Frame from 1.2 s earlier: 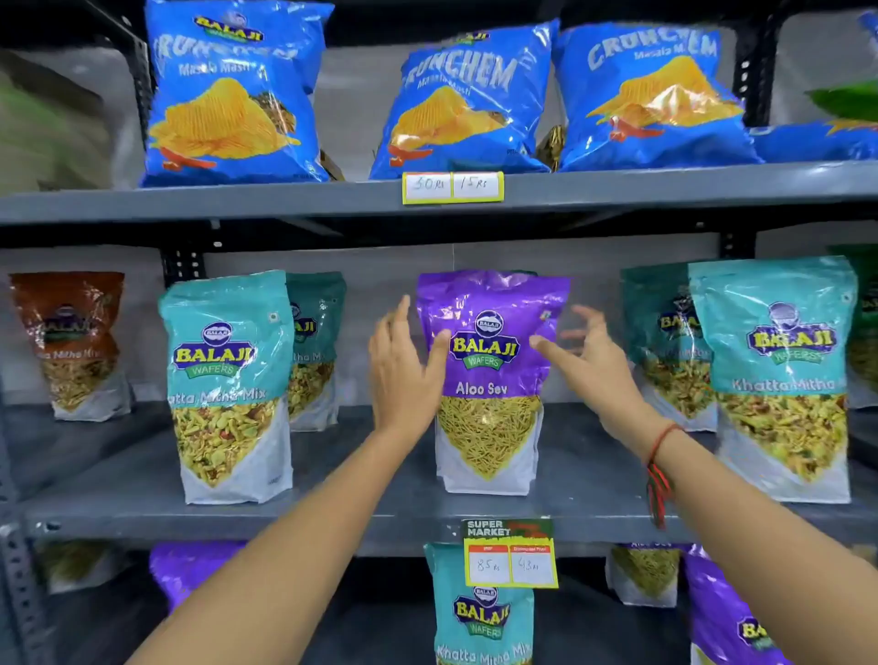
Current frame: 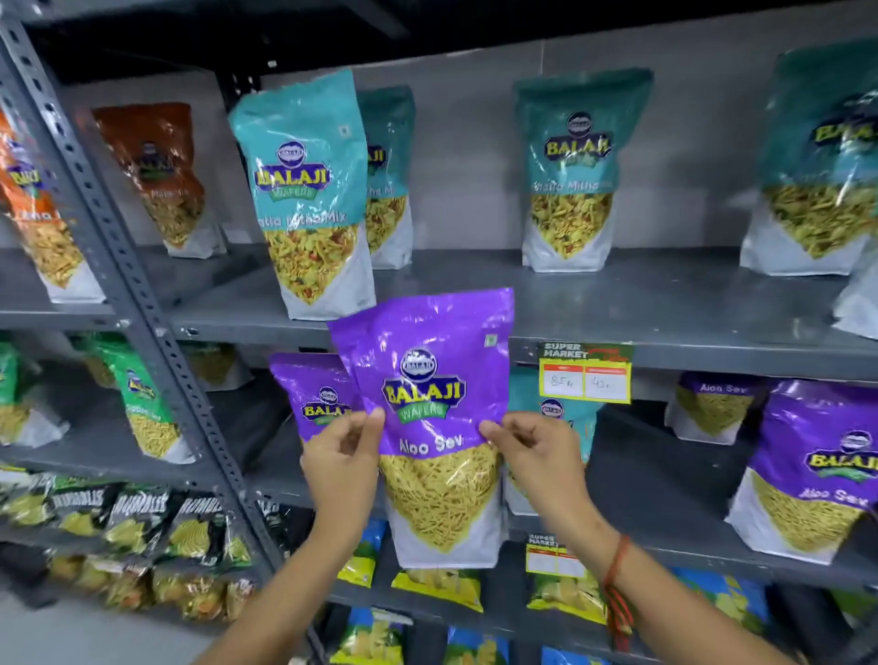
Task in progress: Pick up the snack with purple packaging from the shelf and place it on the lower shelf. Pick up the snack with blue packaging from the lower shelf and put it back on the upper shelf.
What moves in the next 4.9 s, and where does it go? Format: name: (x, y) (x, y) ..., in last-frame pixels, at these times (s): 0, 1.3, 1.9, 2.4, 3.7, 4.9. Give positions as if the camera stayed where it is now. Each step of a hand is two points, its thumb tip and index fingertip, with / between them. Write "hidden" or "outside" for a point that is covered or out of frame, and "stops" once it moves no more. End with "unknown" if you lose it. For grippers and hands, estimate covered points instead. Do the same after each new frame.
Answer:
teal Khatta Mitha Mix snack pouch: (551, 428) (551, 428) (566, 454) (592, 521) (543, 211) (582, 210)
left hand: (377, 410)/(383, 423) (504, 440)/(498, 435) (518, 448)/(520, 469) (525, 488)/(531, 499) (492, 234)/(475, 219) (554, 301)/(515, 261)
right hand: (482, 423)/(505, 456) (561, 430)/(563, 433) (598, 460)/(604, 481) (639, 507)/(647, 533) (580, 243)/(598, 228) (594, 294)/(635, 241)

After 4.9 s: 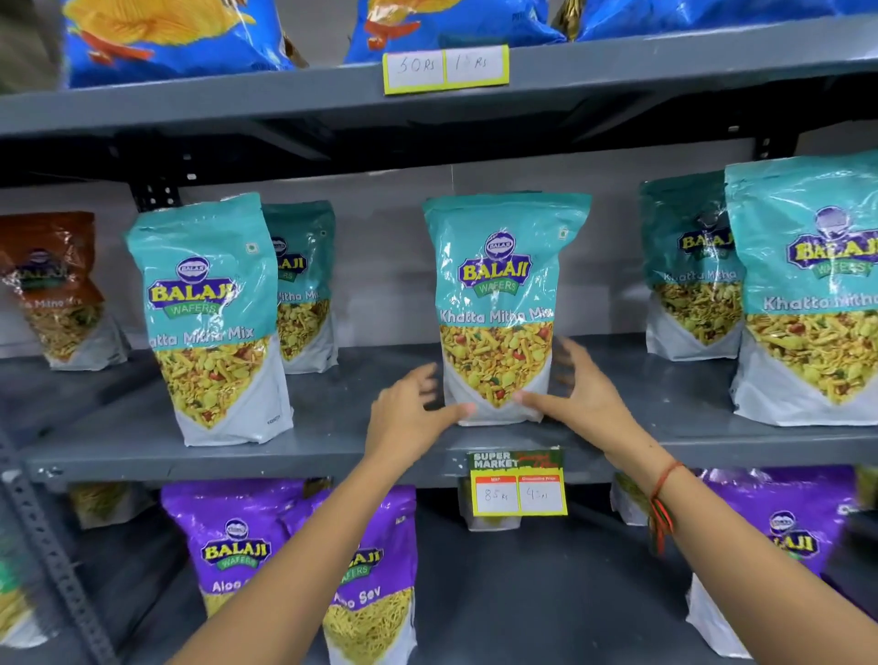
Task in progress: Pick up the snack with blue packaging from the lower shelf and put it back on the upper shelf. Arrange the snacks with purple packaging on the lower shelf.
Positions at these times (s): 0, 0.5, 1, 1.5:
purple Aloo Sev snack pouch: (362, 583) (362, 583) (362, 574) (461, 560)
left hand: (478, 408)/(438, 365) (318, 528)/(306, 515) (353, 652)/(333, 629) (452, 633)/(432, 600)
right hand: (516, 398)/(549, 341) (412, 563)/(422, 522) (390, 664)/(398, 627) (484, 641)/(491, 602)

